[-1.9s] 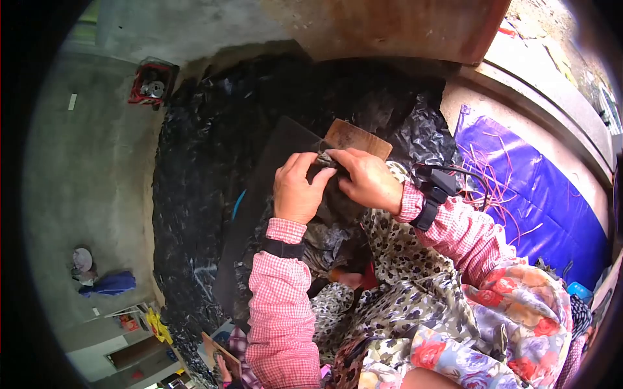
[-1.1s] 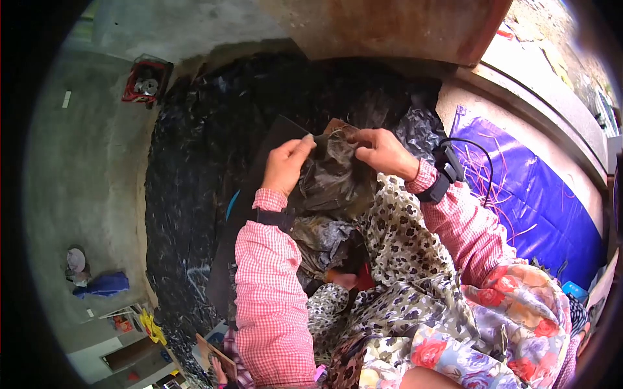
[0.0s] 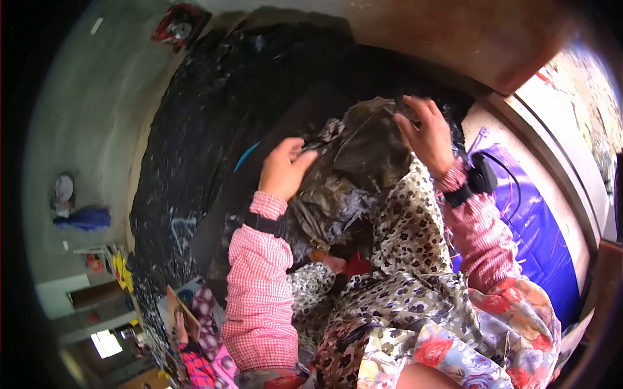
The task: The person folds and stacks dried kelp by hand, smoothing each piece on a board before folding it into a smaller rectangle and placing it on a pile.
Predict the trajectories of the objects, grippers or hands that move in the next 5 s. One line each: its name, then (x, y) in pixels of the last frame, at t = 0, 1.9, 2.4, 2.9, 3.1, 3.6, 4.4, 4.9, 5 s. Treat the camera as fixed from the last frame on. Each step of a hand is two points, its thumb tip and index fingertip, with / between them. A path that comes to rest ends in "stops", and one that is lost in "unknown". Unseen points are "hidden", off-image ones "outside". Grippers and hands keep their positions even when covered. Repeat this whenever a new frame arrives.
crumpled dark kelp sheet: (349, 175) (335, 123) (438, 204) (463, 228) (499, 152) (231, 228) (324, 259) (326, 251) (326, 251)
olive-brown kelp sheet: hidden (313, 181) (313, 181) (313, 181) (313, 181) (313, 181) (313, 181) (313, 181) (336, 158)
left hand: (314, 158)/(300, 142) (182, 279)/(169, 262) unknown
right hand: (397, 121)/(405, 104) (408, 147)/(396, 105) unknown

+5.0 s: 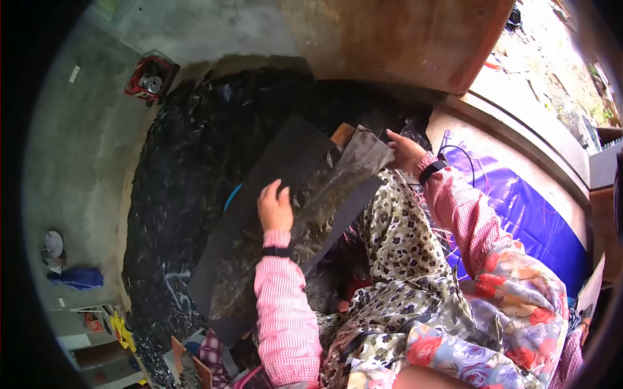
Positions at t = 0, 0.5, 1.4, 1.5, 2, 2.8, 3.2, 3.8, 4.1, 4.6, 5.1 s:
olive-brown kelp sheet: (310, 209) (312, 184) (295, 211) (296, 208) (324, 194) (327, 192) (322, 187) (294, 227) (279, 236) (273, 245) (268, 240)
left hand: (285, 192)/(279, 183) (279, 175)/(276, 175) (224, 237)/(244, 214) (229, 237)/(243, 221) (329, 136)/(318, 133) (329, 139)/(324, 139) (306, 130)/(304, 125) (241, 241)/(242, 232) (212, 320)/(207, 315) (292, 388)/(291, 386) (261, 295)/(240, 281)
right hand: (389, 127)/(380, 145) (406, 79)/(407, 69) (358, 161)/(350, 150) (359, 158)/(351, 147) (354, 158)/(355, 151) (370, 164)/(368, 155) (380, 163)/(379, 157) (349, 190)/(343, 178) (343, 198)/(337, 184) (234, 222)/(227, 219) (271, 258)/(264, 257)

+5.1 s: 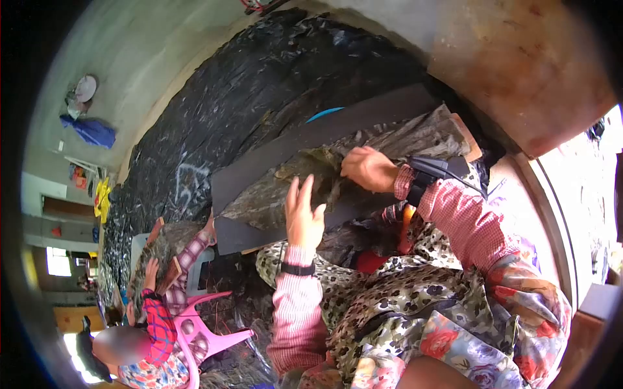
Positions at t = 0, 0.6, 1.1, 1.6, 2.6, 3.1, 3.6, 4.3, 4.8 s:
olive-brown kelp sheet: (331, 170) (361, 165) (354, 166) (377, 159) (386, 161) (339, 175) (339, 175) (335, 177) (347, 172)
left hand: (319, 208)/(311, 181) (291, 172)/(297, 171) (318, 180)/(311, 169) (361, 151)/(359, 138) (404, 79)/(400, 74) (186, 246)/(184, 238) (211, 293)/(203, 293) (242, 213)/(232, 224) (237, 193)/(231, 194)
right hand: (352, 177)/(345, 172) (439, 166)/(438, 159) (424, 165)/(424, 154) (466, 149)/(469, 137) (473, 148)/(475, 142) (415, 166)/(416, 153) (323, 212)/(315, 192) (467, 172)/(468, 163) (464, 173)/(464, 166)

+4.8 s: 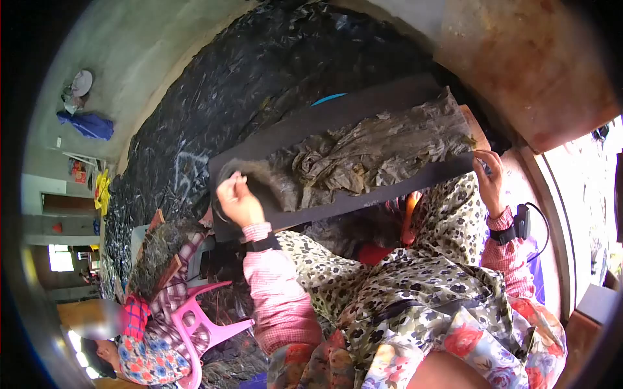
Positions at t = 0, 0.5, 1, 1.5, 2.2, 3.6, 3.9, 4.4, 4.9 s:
olive-brown kelp sheet: (355, 158) (347, 160) (379, 149) (378, 150) (385, 147) (348, 156) stops
left hand: (239, 179)/(233, 180) (222, 189)/(230, 194) (338, 178)/(333, 161) (337, 179)/(331, 162) (379, 152)/(372, 141) (315, 152)/(316, 144) (311, 164)/(311, 157) (305, 166)/(298, 158) (317, 200)/(313, 189)
right hand: (476, 161)/(475, 154) (479, 164)/(479, 161) (468, 168)/(468, 164) (419, 146)/(419, 140) (462, 132)/(470, 123) (375, 160)/(373, 148) (375, 176)/(369, 162) (366, 200)/(362, 193) (390, 144)/(398, 132)

